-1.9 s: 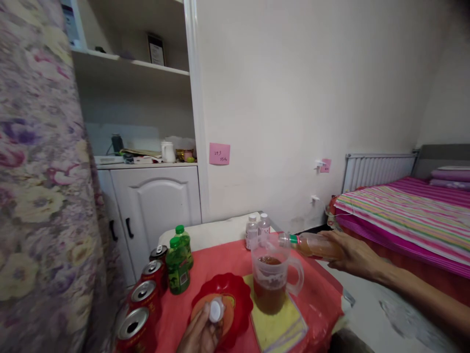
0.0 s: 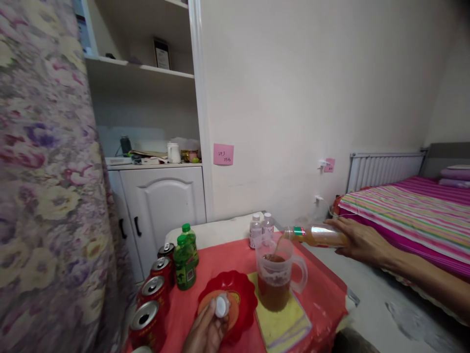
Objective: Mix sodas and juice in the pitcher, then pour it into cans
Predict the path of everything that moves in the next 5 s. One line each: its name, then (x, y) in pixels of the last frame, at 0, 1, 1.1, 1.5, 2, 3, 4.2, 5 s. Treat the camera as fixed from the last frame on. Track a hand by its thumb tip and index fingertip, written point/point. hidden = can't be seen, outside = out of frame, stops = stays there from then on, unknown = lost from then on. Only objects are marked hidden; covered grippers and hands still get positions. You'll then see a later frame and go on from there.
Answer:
right hand: (341, 247)/(326, 225) (341, 244)/(325, 223) (342, 243)/(326, 222) (346, 241)/(329, 220) (344, 240)/(329, 220) (345, 235)/(329, 216) (341, 235)/(325, 217) (341, 232)/(326, 213)

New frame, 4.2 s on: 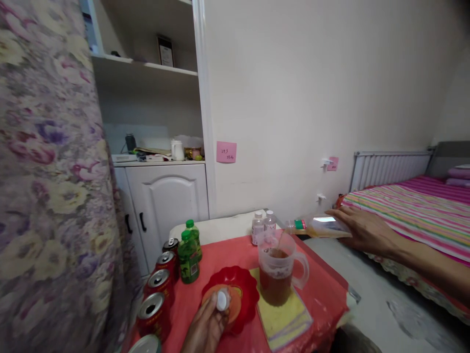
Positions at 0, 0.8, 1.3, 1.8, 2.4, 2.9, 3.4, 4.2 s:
clear plastic bottle with red and green label: (319, 227) (321, 225) (321, 224) (317, 222) (308, 220) (299, 218) (303, 225) (305, 228)
right hand: (343, 232)/(328, 214) (344, 229)/(329, 211) (344, 229)/(327, 210) (341, 222)/(322, 208) (335, 216)/(309, 208) (322, 209)/(297, 206) (322, 214)/(301, 211) (317, 215)/(300, 212)

